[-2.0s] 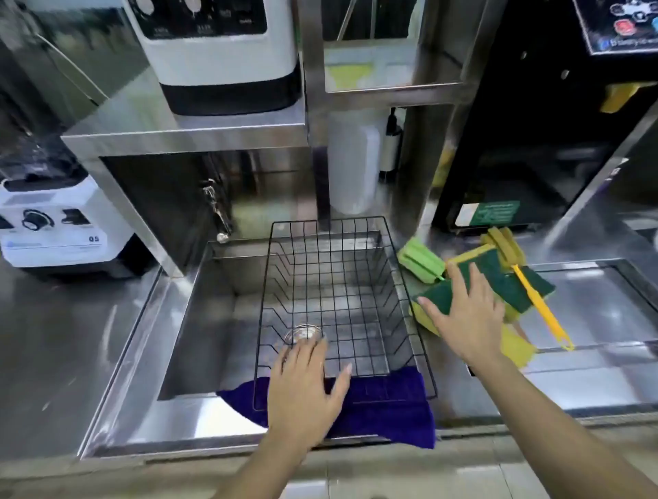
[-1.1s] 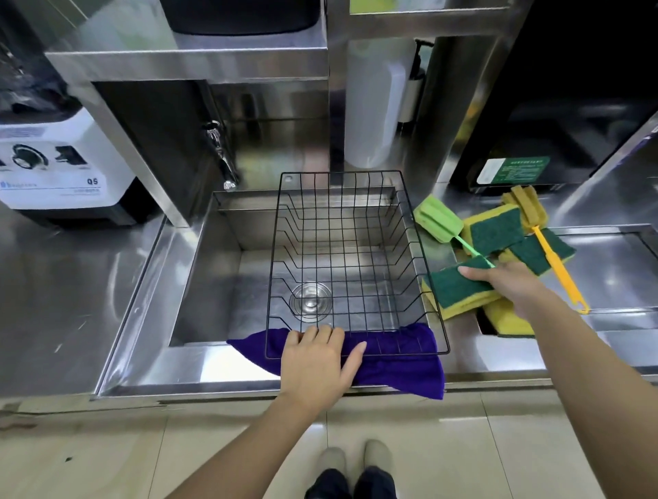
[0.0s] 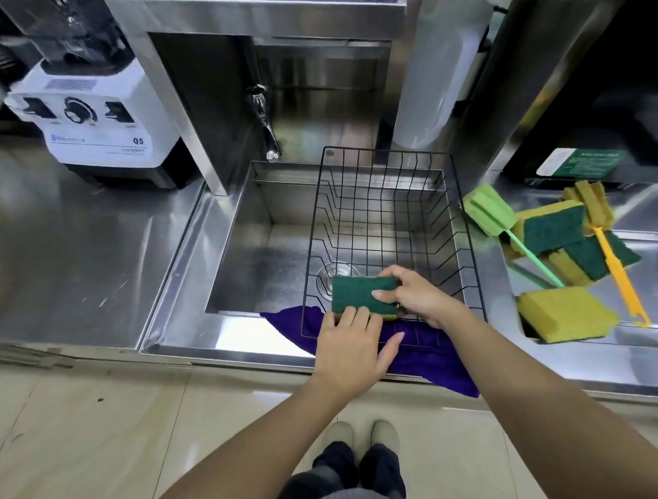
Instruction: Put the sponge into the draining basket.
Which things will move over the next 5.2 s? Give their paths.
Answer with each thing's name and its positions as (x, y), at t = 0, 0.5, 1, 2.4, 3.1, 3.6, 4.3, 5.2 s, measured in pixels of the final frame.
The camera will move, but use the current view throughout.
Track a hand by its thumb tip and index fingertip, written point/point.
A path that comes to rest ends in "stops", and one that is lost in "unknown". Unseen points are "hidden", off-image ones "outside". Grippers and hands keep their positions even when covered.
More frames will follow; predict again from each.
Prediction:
dark green and yellow sponge: (566, 314) (566, 314) (566, 314) (418, 226) (361, 256) stops
green and yellow sponge: (548, 226) (548, 226) (548, 226) (548, 226) (548, 226) (548, 226) (548, 226) (550, 148)
left hand: (394, 326)/(366, 329) (425, 342)/(390, 331) (496, 350)/(453, 323) (402, 307)/(369, 305) (397, 308)/(367, 307) (415, 320)/(382, 314) (502, 348)/(458, 322) (489, 342)/(444, 320)
right hand: (370, 293)/(371, 284) (376, 290)/(380, 276) (547, 266)/(576, 259) (426, 242)/(431, 208) (373, 268)/(370, 241) (371, 262)/(382, 242) (557, 236)/(552, 194) (543, 148)/(598, 107)

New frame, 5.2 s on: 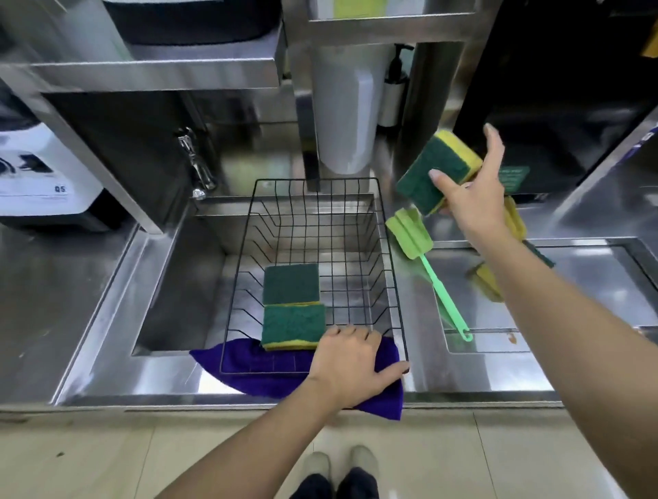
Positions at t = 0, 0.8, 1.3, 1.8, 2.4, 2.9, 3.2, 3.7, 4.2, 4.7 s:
green and yellow sponge: (438, 173) (299, 235) (289, 249) stops
green and yellow sponge: (504, 273) (504, 273) (504, 273) (504, 273) (504, 273) (519, 260) (493, 262) (445, 220) (333, 200) (291, 216)
left hand: (405, 361)/(371, 342) (333, 338)/(308, 334) (333, 339)/(308, 339) (345, 340)/(319, 341) (420, 354)/(387, 342) (421, 353)/(389, 342) (421, 354)/(389, 342) (420, 351)/(390, 342) (348, 336)/(316, 338) (333, 329)/(305, 335)
right hand: (433, 172)/(476, 133) (312, 225)/(333, 220) (299, 246)/(314, 245) (320, 239)/(325, 242) (481, 262)/(525, 270) (487, 261)/(538, 271) (501, 249)/(505, 262) (461, 225)/(462, 220) (342, 223)/(353, 195) (305, 227)/(303, 205)

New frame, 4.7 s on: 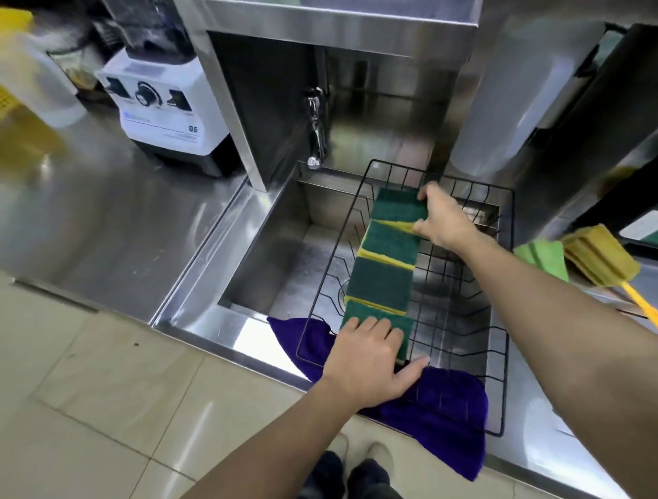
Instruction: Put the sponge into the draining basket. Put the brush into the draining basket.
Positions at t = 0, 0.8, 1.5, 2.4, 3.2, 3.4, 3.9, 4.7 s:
green sponge brush: (547, 268) (547, 268) (551, 318) (446, 284) (431, 288) stops
yellow sponge brush with orange handle: (624, 285) (624, 285) (624, 285) (624, 285) (624, 285) (624, 285) (625, 303) (529, 261)
left hand: (422, 353)/(386, 345) (421, 352)/(388, 351) (467, 399)/(427, 370) (440, 393)/(407, 369) (490, 412)/(454, 377) (510, 421)/(469, 385) (513, 420)/(467, 384) (497, 415)/(455, 383)
right hand: (411, 225)/(417, 200) (430, 237)/(421, 213) (528, 320)/(546, 321) (435, 291)/(445, 299) (472, 273)/(474, 264) (568, 283)/(573, 270) (606, 318)/(651, 303) (497, 275)/(518, 267)

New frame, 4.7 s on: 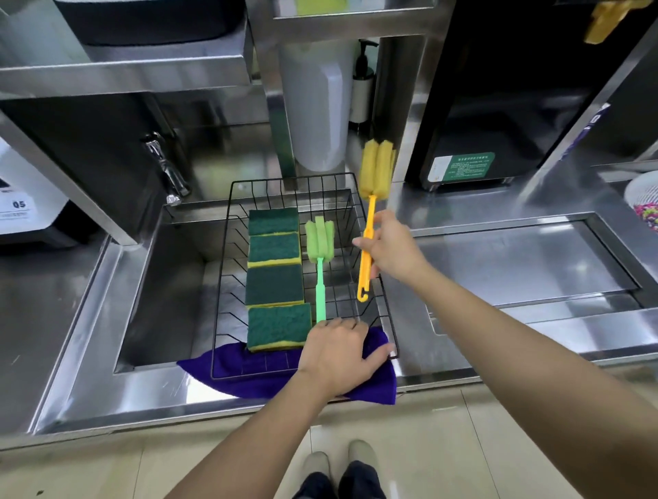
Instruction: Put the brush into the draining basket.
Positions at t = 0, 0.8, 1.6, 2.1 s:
yellow sponge brush with orange handle: (370, 218) (346, 261) (345, 267) (344, 270)
left hand: (391, 343)/(360, 337) (377, 346)/(354, 346) (333, 300)/(332, 276) (335, 304)/(325, 274)
right hand: (355, 238)/(367, 226) (354, 286)/(349, 249) (347, 290)/(347, 251) (355, 299)/(346, 256)

